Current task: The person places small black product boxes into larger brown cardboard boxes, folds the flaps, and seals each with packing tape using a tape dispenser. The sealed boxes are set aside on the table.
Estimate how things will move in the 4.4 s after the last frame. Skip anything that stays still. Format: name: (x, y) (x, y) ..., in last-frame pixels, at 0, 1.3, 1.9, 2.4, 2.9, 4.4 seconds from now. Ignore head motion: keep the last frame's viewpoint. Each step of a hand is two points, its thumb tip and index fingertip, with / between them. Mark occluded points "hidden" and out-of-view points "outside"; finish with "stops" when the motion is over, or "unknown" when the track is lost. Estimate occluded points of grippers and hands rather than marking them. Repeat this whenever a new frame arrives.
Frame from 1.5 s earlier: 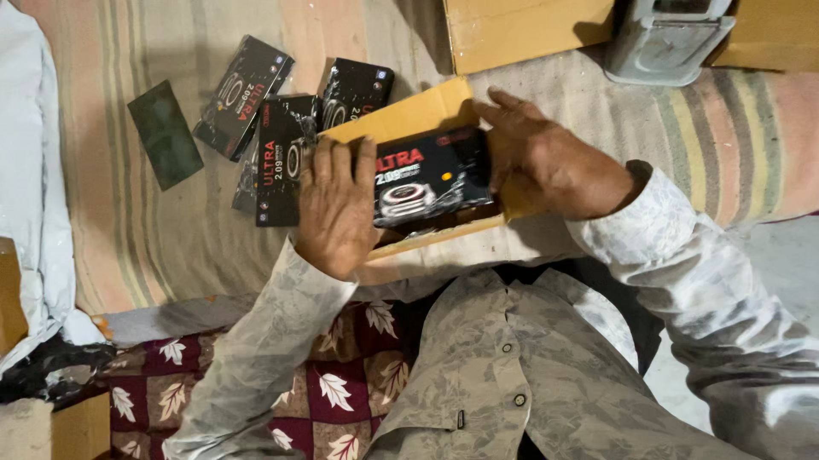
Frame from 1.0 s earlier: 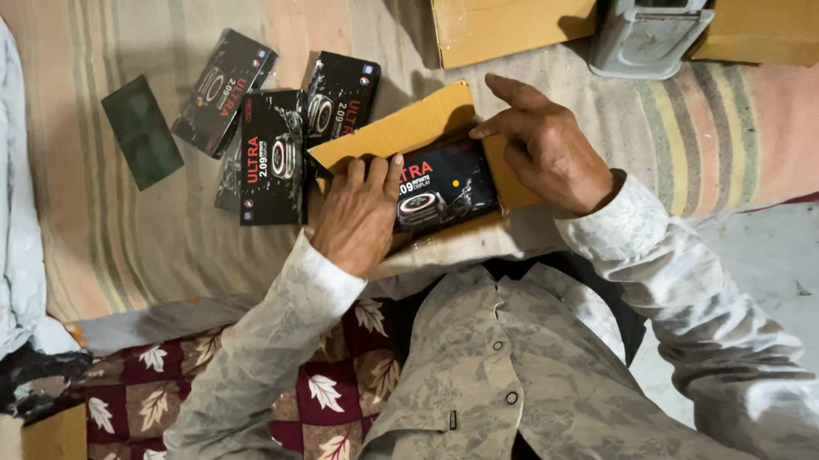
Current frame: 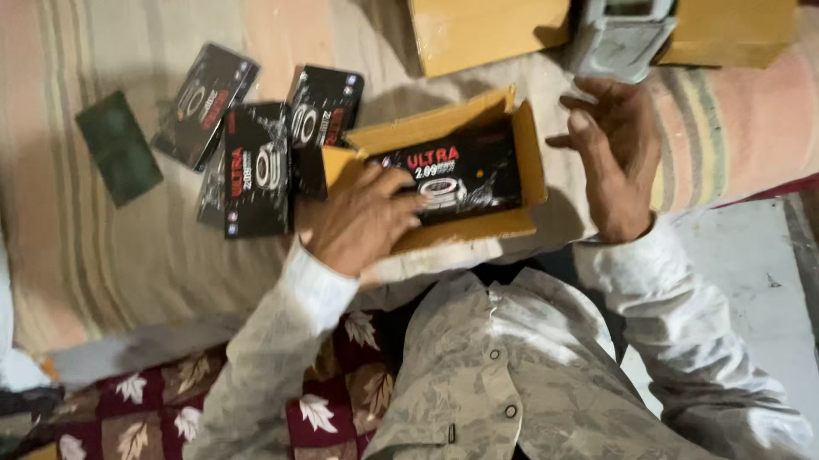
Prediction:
black ULTRA product box: (444, 178) (430, 147) hidden hidden hidden hidden
brown cardboard box with long top flaps: (438, 176) (433, 154) (437, 157) (403, 139) (386, 141) (386, 141)
left hand: (414, 220)/(426, 198) (403, 180)/(331, 130) (462, 216)/(414, 138) (408, 128)/(412, 96) (590, 116)/(635, 44) (567, 97)/(607, 59)
right hand: (581, 115)/(593, 81) (514, 148)/(528, 105) (497, 152)/(501, 122) (554, 131)/(547, 127) outside (625, 49)/(624, 59)

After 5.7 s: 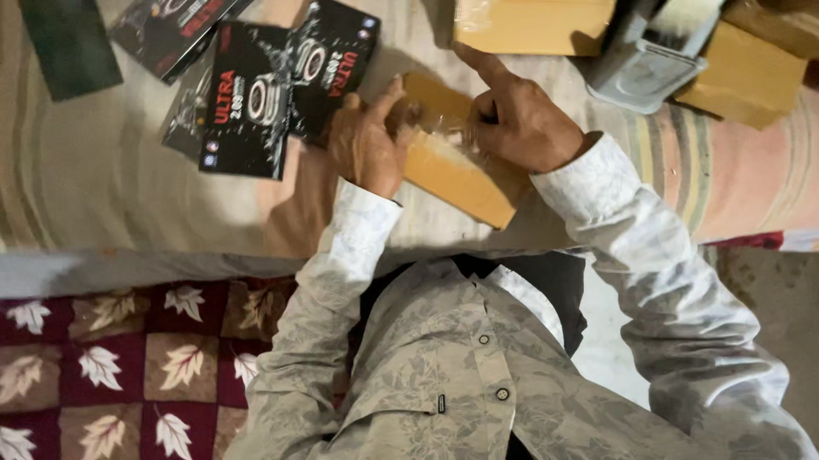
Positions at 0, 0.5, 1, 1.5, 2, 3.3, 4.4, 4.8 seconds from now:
brown cardboard box with long top flaps: (453, 149) (455, 145) (462, 150) (467, 148) (436, 124) (451, 116) (454, 103) (451, 118)
strip of clear packing tape: (442, 128) (442, 142) (461, 145) (470, 146) (438, 117) (453, 110) hidden hidden
left hand: (415, 113)/(397, 79) (405, 117)/(380, 87) (435, 115)/(405, 66) (424, 104)/(404, 73) (407, 96)/(367, 79) (444, 204)/(445, 113) (421, 127)/(410, 70) (429, 102)/(384, 54)
right hand: (473, 135)/(467, 44) (451, 133)/(465, 55) (469, 146)/(519, 75) (393, 209)/(434, 129) (438, 130)/(484, 70) (445, 190)/(466, 99) (496, 126)/(509, 67) (508, 90)/(536, 55)

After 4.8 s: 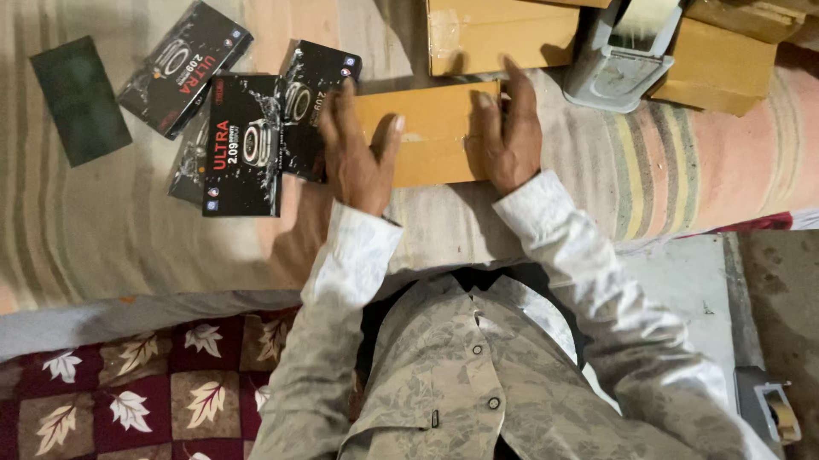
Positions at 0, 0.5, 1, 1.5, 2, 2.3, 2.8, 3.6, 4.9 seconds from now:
brown cardboard box with long top flaps: (427, 134) (423, 147) (422, 145) (427, 146) (421, 150) (417, 154) (422, 139) (438, 139) (433, 148)
left hand: (403, 122)/(353, 81) (422, 199)/(371, 124) (411, 130)/(398, 96) (420, 94)/(405, 91) (398, 138)/(358, 110) (395, 153)/(353, 113) (398, 126)/(350, 93) (427, 99)/(419, 98) (414, 106)/(402, 93)
right hand: (477, 103)/(502, 66) (441, 200)/(472, 113) (417, 127)/(429, 100) (426, 105)/(451, 96) (482, 147)/(519, 92) (458, 148)/(506, 90) (457, 116)/(513, 65) (435, 97)/(446, 89) (442, 108)/(453, 86)

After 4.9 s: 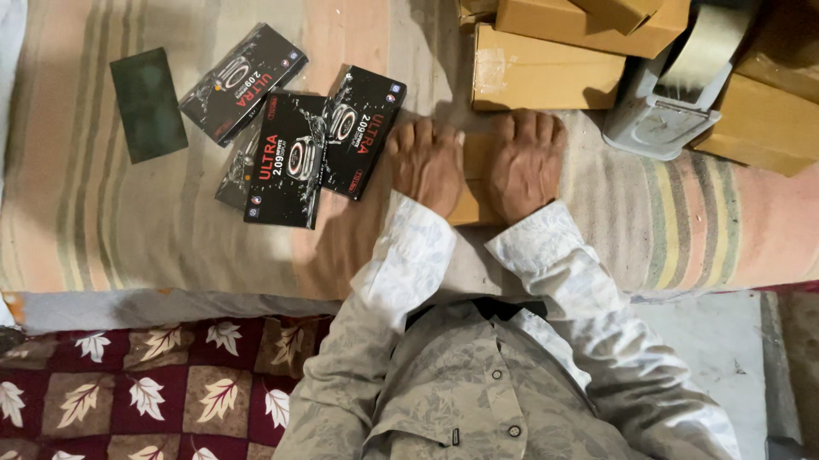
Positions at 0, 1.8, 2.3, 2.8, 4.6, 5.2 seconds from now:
brown cardboard box with long top flaps: (476, 176) (605, 235) outside hidden hidden hidden
left hand: (462, 135)/(452, 122) (454, 179)/(459, 145) (459, 205)/(461, 186) (436, 206)/(440, 191) outside outside
right hand: (489, 140)/(501, 120) (701, 266)/(720, 215) outside (701, 183)/(720, 173) (398, 146)/(397, 142) (395, 110)/(391, 115)

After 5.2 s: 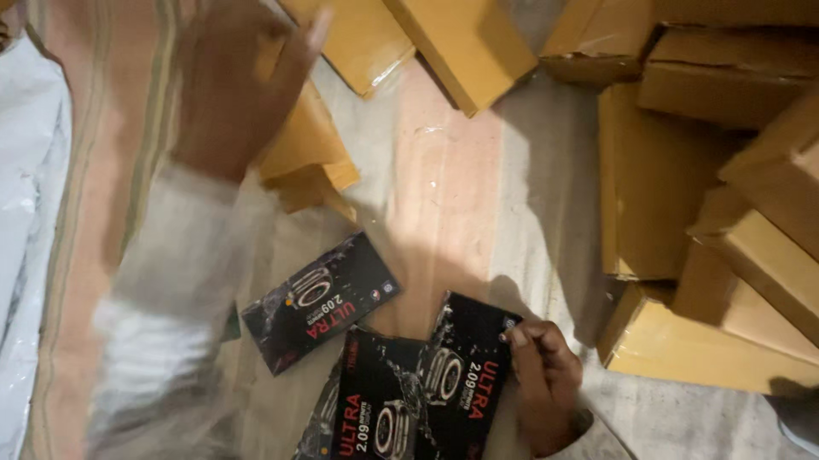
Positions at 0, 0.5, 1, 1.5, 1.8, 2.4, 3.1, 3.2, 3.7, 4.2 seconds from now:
black ULTRA product box: (466, 374) (466, 374) (466, 374) (466, 374) (466, 374) (426, 370) (359, 398) outside outside outside
brown cardboard box with end flap: (463, 45) (489, 157) (511, 256) outside outside outside outside outside outside (526, 419)
brown cardboard box with open flaps: (297, 138) (239, 106) stops
right hand: (520, 335)/(514, 338) (526, 327)/(521, 333) (557, 317)/(546, 323) outside outside outside outside outside outside outside

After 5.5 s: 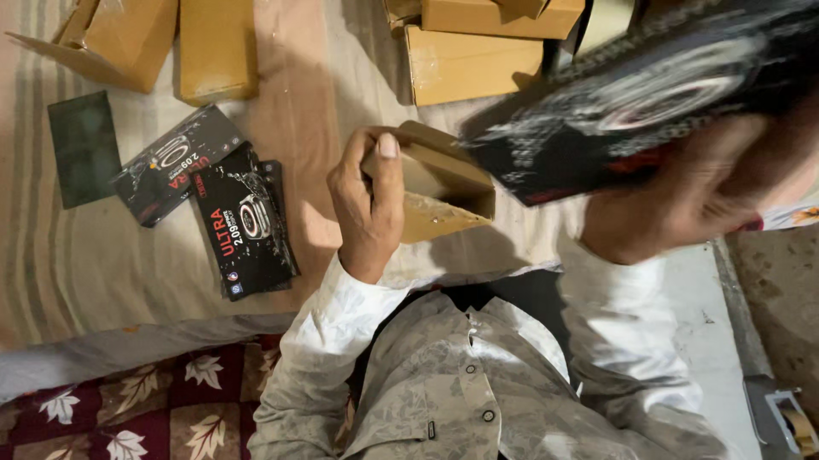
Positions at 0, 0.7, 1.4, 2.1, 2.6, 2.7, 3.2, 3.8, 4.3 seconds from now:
black ULTRA product box: (646, 102) (481, 128) (452, 204) hidden hidden hidden hidden hidden hidden
brown cardboard box with end flap: (433, 192) (424, 204) (453, 184) (460, 186) (459, 179) (459, 180) (463, 184) (479, 179) (515, 181)
left hand: (386, 140)/(399, 147) (358, 137)/(377, 145) (416, 171)/(412, 162) (414, 159)/(424, 140) (409, 150)/(420, 141) (411, 150)/(420, 140) (418, 175)/(428, 160) (473, 155)/(449, 130) (573, 150)/(570, 122)
right hand: (693, 127)/(775, 80) (514, 153)/(517, 129) (477, 176)/(492, 113) (506, 144)/(485, 130) (507, 144)/(519, 132) (504, 146)/(516, 138) (512, 160)/(518, 153) (510, 159)/(502, 145) (676, 97)/(681, 99)

